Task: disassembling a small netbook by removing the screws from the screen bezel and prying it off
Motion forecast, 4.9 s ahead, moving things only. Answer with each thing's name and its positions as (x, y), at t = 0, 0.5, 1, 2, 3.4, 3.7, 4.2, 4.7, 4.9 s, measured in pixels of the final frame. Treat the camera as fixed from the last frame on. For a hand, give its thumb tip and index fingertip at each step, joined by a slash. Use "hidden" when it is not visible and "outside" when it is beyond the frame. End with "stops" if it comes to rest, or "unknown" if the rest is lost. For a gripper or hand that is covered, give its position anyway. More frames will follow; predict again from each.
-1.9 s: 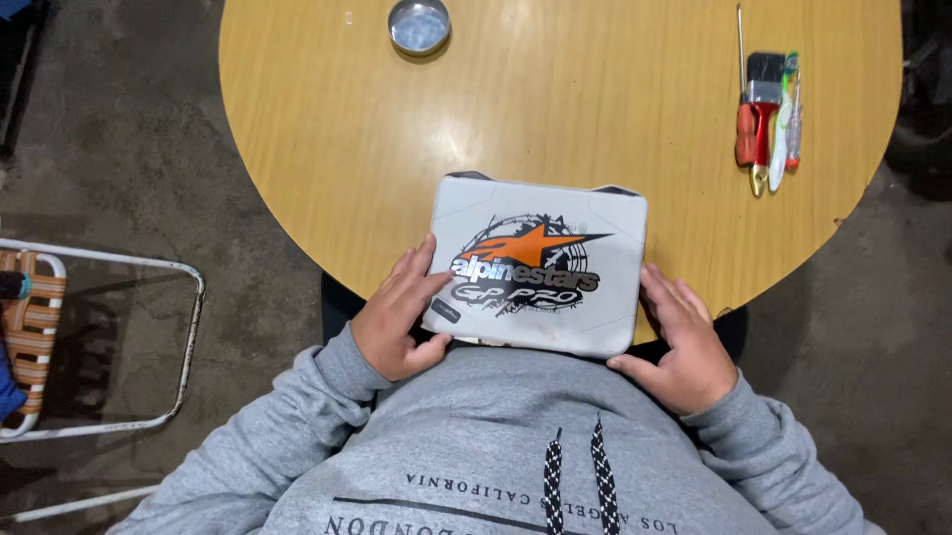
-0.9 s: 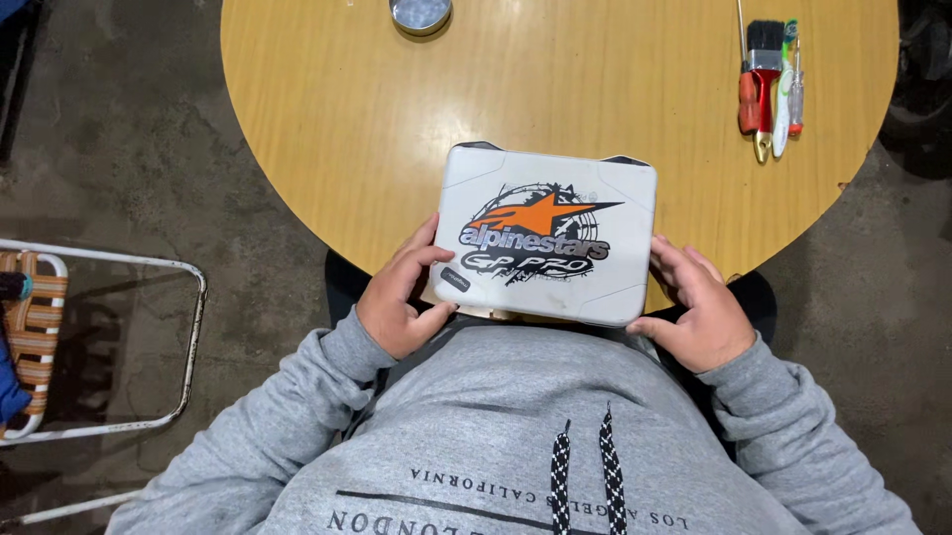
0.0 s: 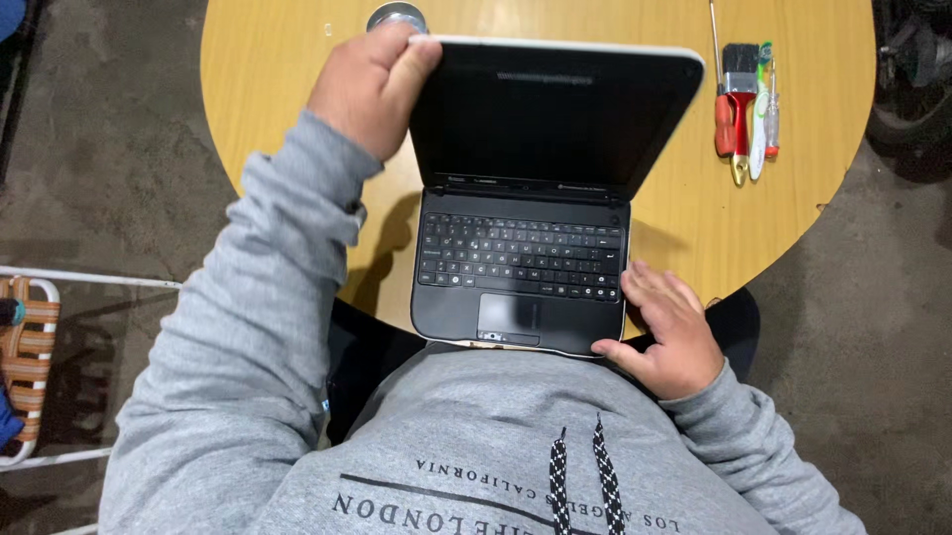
small netbook with white stickered lid: (528, 196) (530, 187) (526, 192) (525, 192) (579, 172) (561, 142) (556, 178) (547, 183) (547, 180)
long orange-handled screwdriver: (721, 94) (721, 94) (721, 94) (691, 210) (796, 137) (767, 60) (758, 65) (825, 108) (857, 234)
left hand: (431, 46)/(405, 80) (411, 43)/(422, 72) (422, 153)/(431, 153) (487, 17)/outside (520, 330)/(493, 237) (506, 298)/(484, 221) (509, 332)/(477, 287) (492, 334)/(466, 276) (482, 335)/(467, 272)
right hand: (596, 349)/(623, 274) (608, 348)/(632, 273) (773, 141)/(770, 121) (698, 244)/(690, 235) (735, 172)/(760, 170) (712, 107)/(732, 96) (708, 104)/(732, 85) (752, 160)/(803, 126) (815, 280)/(863, 254)

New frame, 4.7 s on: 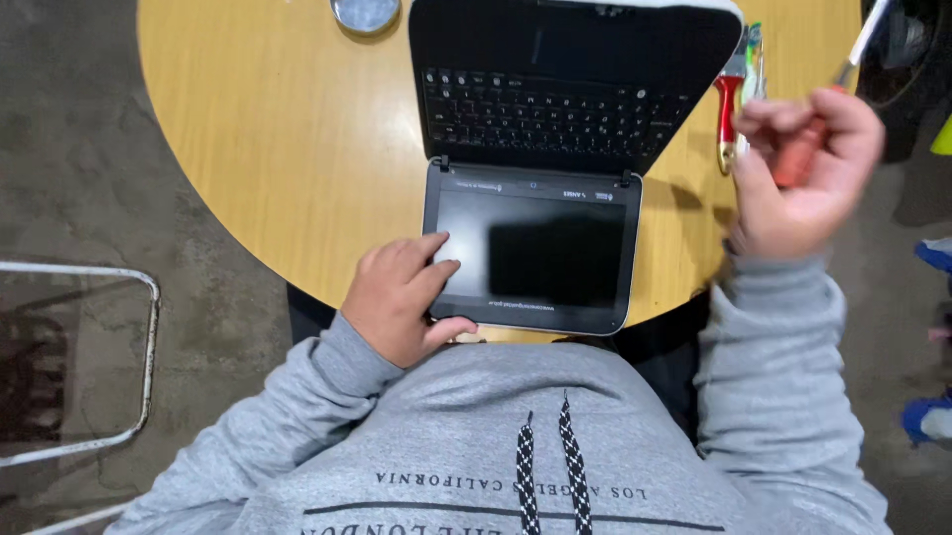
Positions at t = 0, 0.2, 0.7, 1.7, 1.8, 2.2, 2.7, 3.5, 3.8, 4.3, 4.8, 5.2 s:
small netbook with white stickered lid: (535, 166) (535, 163) (534, 165) (533, 158) (531, 158) (533, 158) (532, 156) (526, 160) (528, 164) (531, 163) (526, 157) (521, 151)
long orange-handled screwdriver: (836, 89) (862, 227) (779, 363) (706, 346) (701, 347) (705, 349) (680, 333) (656, 331) (645, 334) (684, 330) (691, 332) (688, 337)
left hand: (479, 329)/(449, 267) (468, 330)/(450, 263) (472, 320)/(449, 267) (470, 311)/(447, 260) (469, 311)/(446, 260) (470, 312)/(447, 259) (470, 311)/(447, 260) (470, 316)/(450, 265) (583, 342)/(613, 304) (652, 334)/(652, 320) (589, 336)/(631, 287) (585, 334)/(625, 284)
right hand: (752, 143)/(811, 109) (813, 272)/(863, 247) (810, 397)/(925, 337) (755, 391)/(795, 362) (764, 406)/(785, 366) (751, 403)/(798, 374) (798, 380)/(750, 366) (801, 397)/(762, 358) (810, 359)/(742, 373) (738, 387)/(742, 340) (746, 358)/(746, 341) (704, 371)/(736, 350)

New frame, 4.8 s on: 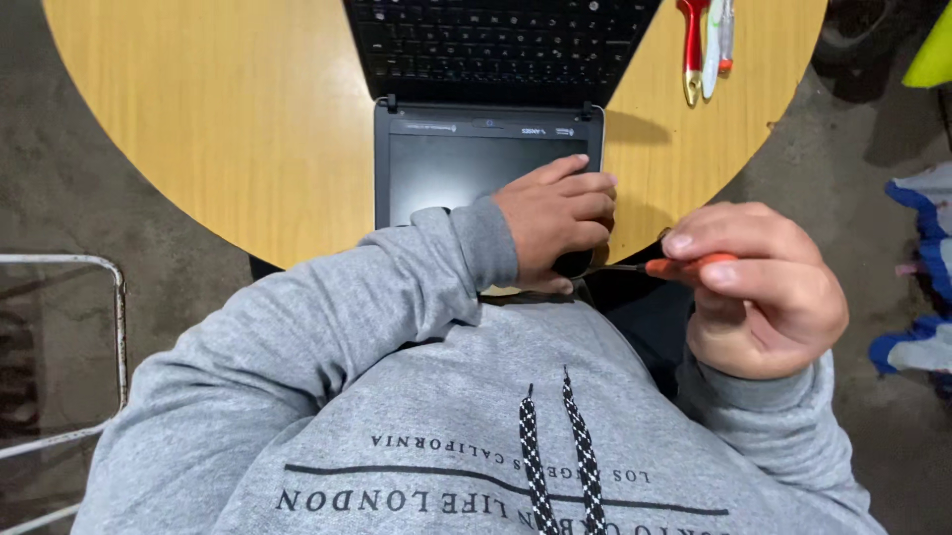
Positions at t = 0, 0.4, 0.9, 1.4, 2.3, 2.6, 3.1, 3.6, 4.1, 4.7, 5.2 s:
long orange-handled screwdriver: (654, 267) (651, 273) (647, 270) (637, 270) (640, 271) (635, 268) (631, 275) (641, 273) (630, 260) (672, 265) (697, 285)
left hand: (563, 293)/(603, 239) (559, 290)/(597, 237) (617, 271)/(621, 261) (624, 284)/(611, 265) (600, 270)/(612, 265) (608, 273)/(603, 262) (593, 267)/(611, 266) (605, 281)/(604, 256) (607, 273)/(597, 258) (553, 274)/(570, 231) (571, 266)/(569, 259)
right hand: (711, 291)/(710, 273) (670, 308)/(700, 283) (681, 287)/(681, 277) (658, 299)/(703, 256) (671, 298)/(680, 232) (662, 322)/(702, 246) (663, 303)/(679, 246) (648, 291)/(710, 254) (625, 291)/(680, 224) (680, 271)/(764, 227) (723, 300)/(836, 273)

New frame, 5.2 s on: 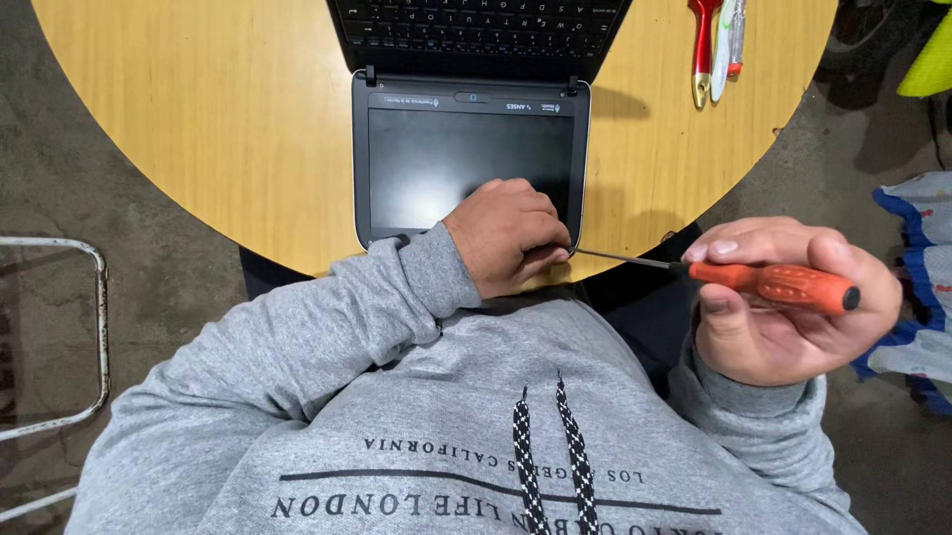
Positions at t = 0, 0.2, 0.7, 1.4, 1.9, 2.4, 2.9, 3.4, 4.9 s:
long orange-handled screwdriver: (693, 269) (687, 272) (633, 296) (626, 276) (789, 73) (824, 68) (741, 265) (473, 246) (359, 254)
tiny bezel screw: (571, 250) (570, 250) (584, 253) (588, 250) (665, 156) (743, 61) (743, 61) (743, 61) hidden
left hand: (566, 254)/(563, 247) (563, 250)/(559, 247) (580, 254)/(581, 254) (583, 254)/(583, 249) (385, 200)/(386, 201) (379, 189)/(378, 192) (377, 201)/(380, 197) (362, 246)/(360, 214) (368, 250)/(356, 234)
right hand: (719, 284)/(834, 254) (709, 286)/(827, 256) (600, 292)/(616, 269) (582, 272)/(587, 251) (774, 78)/(773, 82) (803, 74)/(803, 70) (815, 296)/(839, 230) (509, 281)/(531, 190) (376, 284)/(358, 233)

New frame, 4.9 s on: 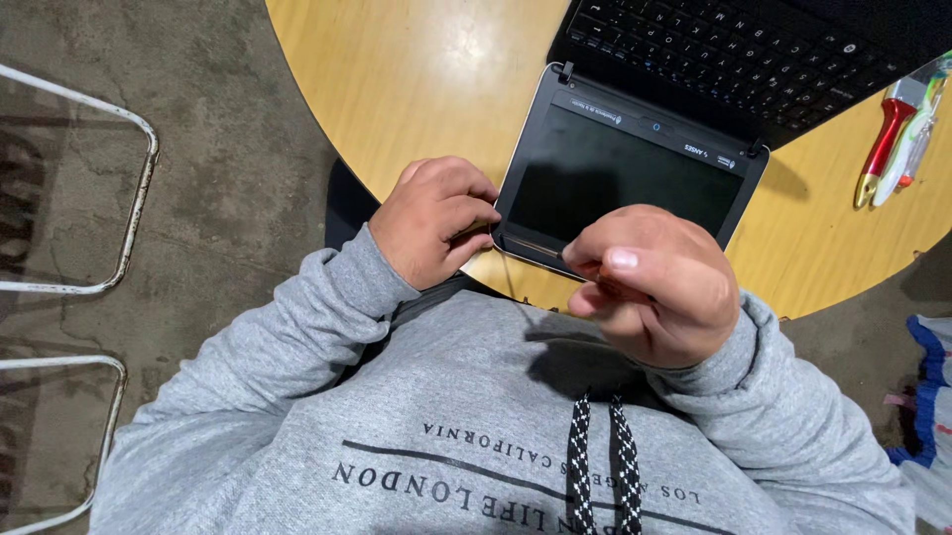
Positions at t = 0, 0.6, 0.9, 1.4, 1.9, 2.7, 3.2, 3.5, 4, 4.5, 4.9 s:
long orange-handled screwdriver: (586, 267) (575, 257) (568, 251) (516, 244) hidden hidden hidden hidden (521, 247) (539, 245) (536, 238)
left hand: (498, 238)/(496, 219) (511, 240)/(519, 230) (507, 228)/(509, 253) (524, 245)/(507, 233) (511, 237)/(508, 250) (508, 244)/(504, 239) (510, 236)/(511, 243) (503, 250)/(515, 242) (519, 238)/(512, 237) (516, 241)/(514, 239) (512, 247)/(512, 236)
right hand: (578, 299)/(612, 252) (585, 265)/(520, 248) (578, 243)/(550, 281) (555, 261)/(529, 240) (585, 241)/(532, 257) (539, 251)/(500, 226) (532, 307)/(524, 241) (557, 282)/(513, 273) (524, 275)/(530, 208) (559, 292)/(523, 214) (531, 268)/(548, 191)

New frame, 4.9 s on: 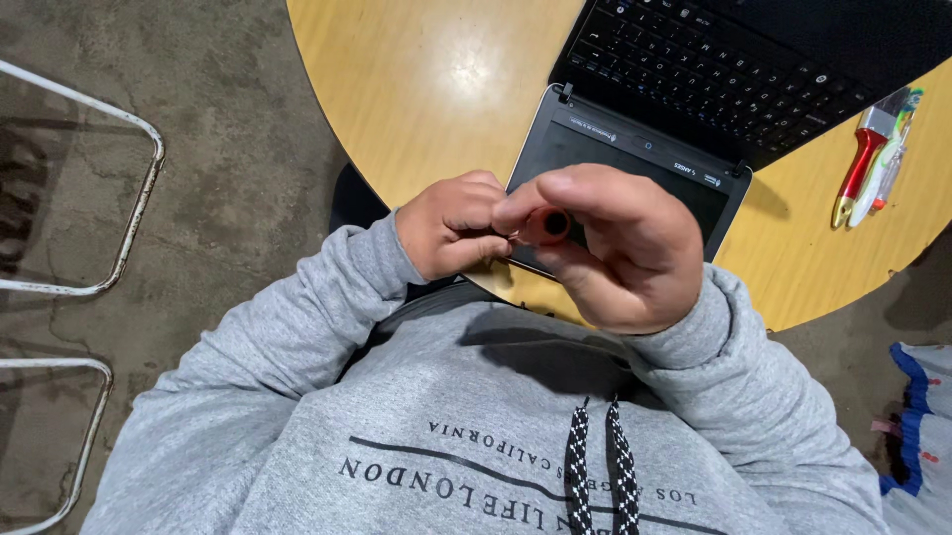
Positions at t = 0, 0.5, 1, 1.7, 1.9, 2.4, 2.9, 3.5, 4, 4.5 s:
long orange-handled screwdriver: (541, 227) (579, 226) (744, 283) (868, 380) (781, 433) (690, 353) (859, 296) (914, 204) outside (948, 217)
tiny bezel screw: hidden hidden (570, 253) (611, 275) (654, 306) (674, 297) (800, 244) (892, 205) (896, 208) hidden
left hand: (514, 249)/(514, 239) (514, 238)/(523, 224) (530, 253)/(545, 222) (596, 268)/(604, 272) (627, 291)/(643, 300) (656, 293)/(664, 316) (600, 264)/(620, 244) (525, 179)/(530, 176) (529, 187)/(535, 178) (533, 200)/(540, 186)
right hand: (536, 258)/(555, 183) (551, 243)/(553, 180) (811, 301)/(857, 258) (935, 451)/outside (720, 402)/(730, 382) (660, 337)/(677, 304) (844, 287)/(835, 273) (893, 208)/(906, 227) outside outside

